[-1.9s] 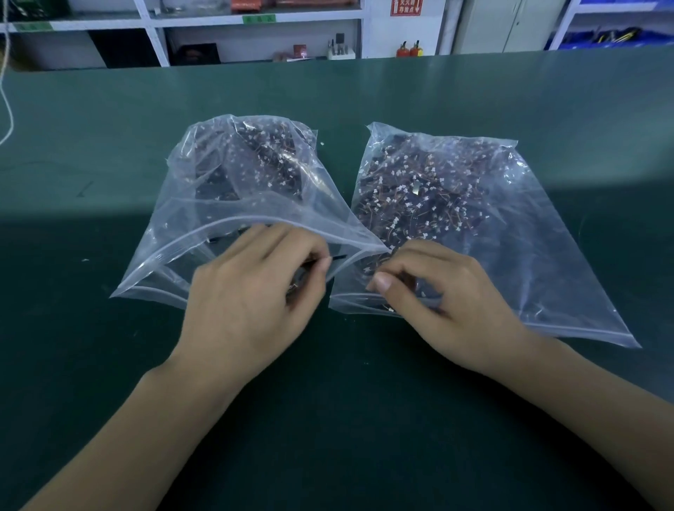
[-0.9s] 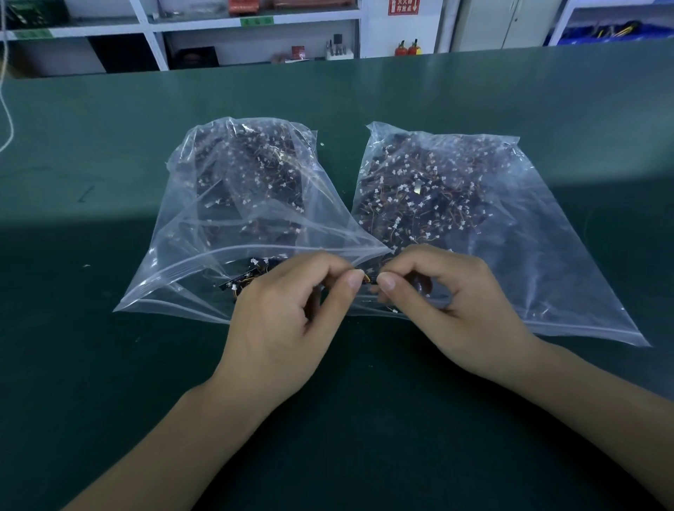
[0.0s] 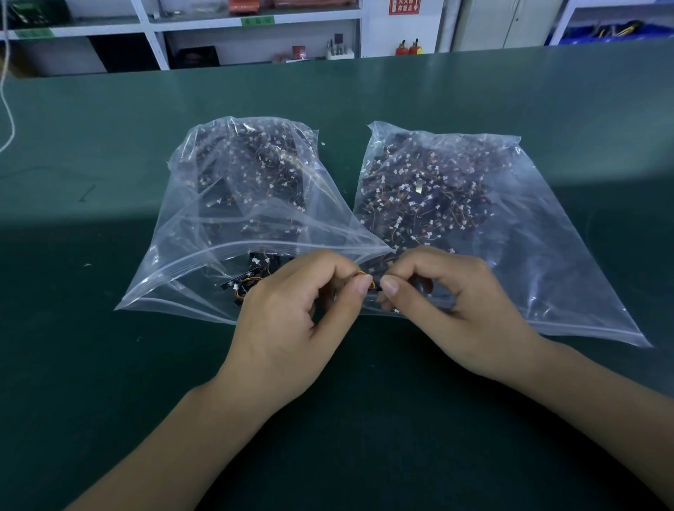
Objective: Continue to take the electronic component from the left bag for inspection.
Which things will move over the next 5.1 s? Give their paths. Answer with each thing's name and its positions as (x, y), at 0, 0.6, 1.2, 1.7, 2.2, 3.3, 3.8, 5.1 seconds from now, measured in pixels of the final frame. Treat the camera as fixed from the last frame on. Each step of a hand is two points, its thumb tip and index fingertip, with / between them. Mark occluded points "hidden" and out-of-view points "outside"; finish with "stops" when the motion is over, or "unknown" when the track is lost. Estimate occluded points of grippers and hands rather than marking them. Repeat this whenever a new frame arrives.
small black wired component: (375, 283) (366, 277) (387, 291) (386, 291) hidden hidden hidden hidden
small black wired component: hidden hidden hidden hidden hidden (316, 283) (355, 267) (378, 273)
left hand: (358, 276)/(351, 293) (347, 274)/(351, 269) (346, 317)/(356, 317) (365, 284)/(342, 314) (315, 278)/(296, 287) (327, 284)/(311, 287) (335, 278)/(331, 286) (358, 278)/(356, 300)
right hand: (385, 277)/(385, 298) (405, 300)/(389, 279) (408, 289)/(391, 278) (403, 288)/(392, 281) (399, 300)/(387, 282) (387, 293)/(381, 286) (383, 281)/(380, 272) (389, 274)/(388, 290)

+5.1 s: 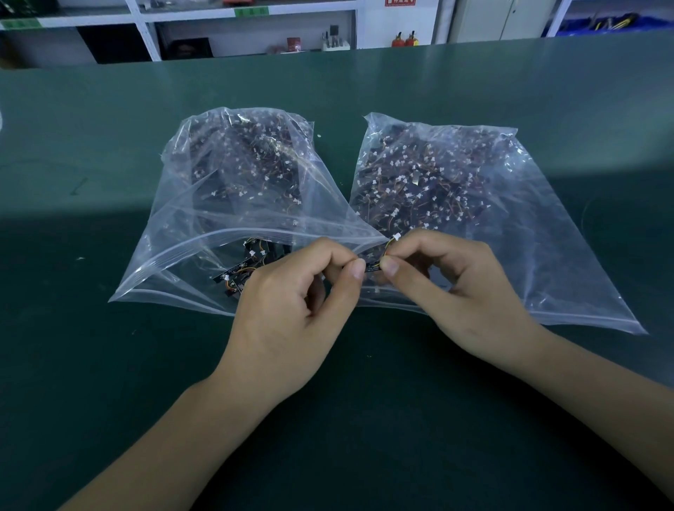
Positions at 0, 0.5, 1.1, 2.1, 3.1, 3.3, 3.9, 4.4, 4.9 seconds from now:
small black wired component: (375, 263) (374, 265) (388, 281) hidden hidden hidden hidden hidden hidden
small black wired component: hidden hidden hidden hidden hidden (283, 251) (366, 265) (370, 268) (372, 269)
left hand: (355, 269)/(353, 290) (354, 266)/(352, 286) (351, 277)/(359, 273) (347, 273)/(309, 295) (253, 252)/(257, 249) (274, 247)/(284, 243) (347, 262)/(349, 243) (362, 260)/(367, 289) (358, 263)/(362, 294)
right hand: (386, 264)/(385, 281) (386, 263)/(385, 278) (411, 271)/(394, 258) (380, 300)/(381, 279) (377, 285)/(383, 277) (379, 280)/(384, 275) (384, 267)/(391, 289) stops

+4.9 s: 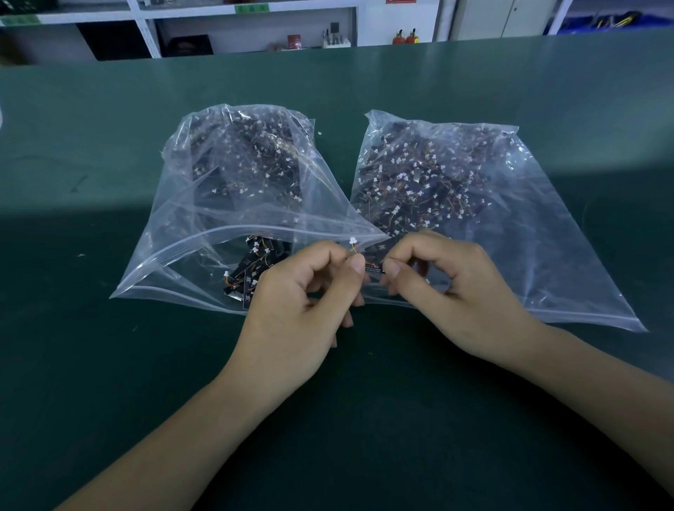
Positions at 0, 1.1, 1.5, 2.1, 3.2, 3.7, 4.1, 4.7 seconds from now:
small black wired component: (373, 266) (371, 268) (388, 279) (389, 278) hidden hidden hidden hidden
small black wired component: hidden hidden hidden hidden hidden (300, 258) (366, 272) (364, 263)
clear zip bag of components: (470, 220) (472, 220) (477, 217) (490, 212) (477, 214) (473, 218) stops
left hand: (359, 260)/(363, 291) (340, 261)/(340, 278) (357, 270)/(357, 275) (367, 284)/(373, 285) (285, 261)/(272, 260) (302, 261)/(293, 263) (349, 269)/(357, 255) (361, 269)/(348, 256)
right hand: (385, 264)/(389, 286) (410, 294)/(397, 277) (415, 272)/(399, 263) (410, 272)/(394, 265) (408, 284)/(388, 276) (381, 294)/(377, 280) (379, 274)/(373, 271) (378, 271)/(375, 268)

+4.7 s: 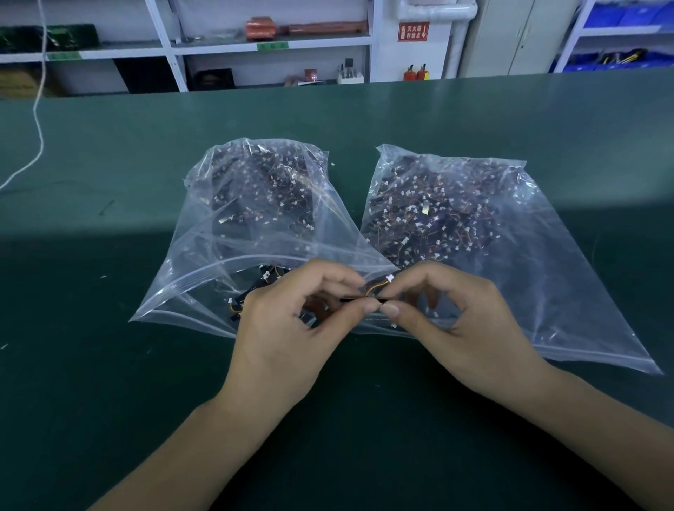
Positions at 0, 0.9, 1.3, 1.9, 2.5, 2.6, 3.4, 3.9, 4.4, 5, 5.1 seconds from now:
small black wired component: (373, 296) (382, 294) (381, 295) (386, 312) (394, 313) (394, 315) hidden hidden hidden hidden hidden
small black wired component: hidden hidden hidden hidden hidden hidden hidden hidden (298, 285) (363, 280) (371, 295)
left hand: (370, 302)/(358, 288) (370, 301)/(363, 301) (371, 301)/(364, 303) (351, 298)/(355, 305) (366, 315)/(364, 330) (367, 322)/(362, 331) (263, 283)/(251, 286) (270, 286)/(267, 278) (290, 289)/(300, 279) (337, 282)/(348, 272) (342, 288)/(355, 276)
right hand: (387, 304)/(384, 300) (392, 298)/(394, 296) (390, 296)/(393, 294) (417, 313)/(397, 292) (418, 308)/(401, 299) (418, 310)/(401, 301) (391, 324)/(392, 311) (393, 315)/(393, 309) (393, 316)/(393, 313) (392, 312)/(386, 287) (389, 313)/(386, 274)

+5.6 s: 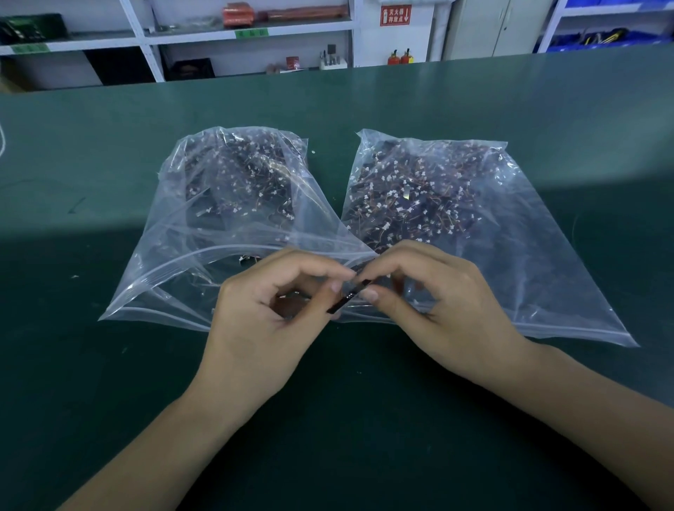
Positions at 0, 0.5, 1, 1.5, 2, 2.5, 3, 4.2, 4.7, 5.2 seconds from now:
small black wired component: (349, 297) (349, 280) (357, 298) (357, 299) (359, 297) (366, 285) (373, 297) hidden hidden hidden
small black wired component: hidden hidden hidden hidden hidden hidden hidden hidden (287, 283) (320, 278)
left hand: (332, 284)/(345, 274) (337, 274)/(340, 294) (345, 290)/(341, 318) (342, 291)/(341, 316) (346, 285)/(342, 312) (339, 283)/(348, 286) (348, 295)/(350, 295) (281, 277)/(276, 280) (289, 280)/(285, 287) (316, 278)/(313, 280)
right hand: (368, 284)/(365, 283) (370, 284)/(381, 301) (369, 298)/(375, 314) (370, 299)/(375, 314) (372, 296)/(380, 310) (402, 293)/(389, 281) (398, 282)/(385, 277) (365, 322)/(371, 301) (359, 310)/(372, 299) (365, 296)/(367, 279)

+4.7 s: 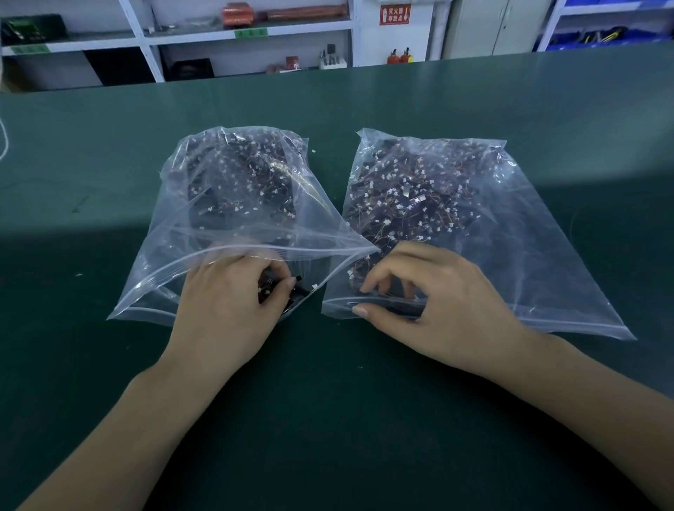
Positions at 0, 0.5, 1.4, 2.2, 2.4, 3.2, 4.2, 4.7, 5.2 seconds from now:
small black wired component: (289, 280) (321, 274) (351, 274) (355, 276) (355, 276) (348, 263) (370, 301) hidden hidden
left hand: (290, 278)/(286, 284) (317, 275)/(314, 277) (336, 279)/(336, 279) (335, 281)/(337, 281) (335, 283)/(337, 281) (313, 261)/(325, 257) (354, 307)/(362, 311) (330, 302)/(328, 313) (319, 288)/(282, 300)
right hand: (360, 306)/(372, 295) (366, 292)/(367, 275) (373, 277)/(373, 275) (373, 278)/(377, 277) (372, 277)/(376, 277) (376, 307)/(370, 276) (390, 295)/(374, 284) (375, 305)/(368, 267) (417, 299)/(375, 274)

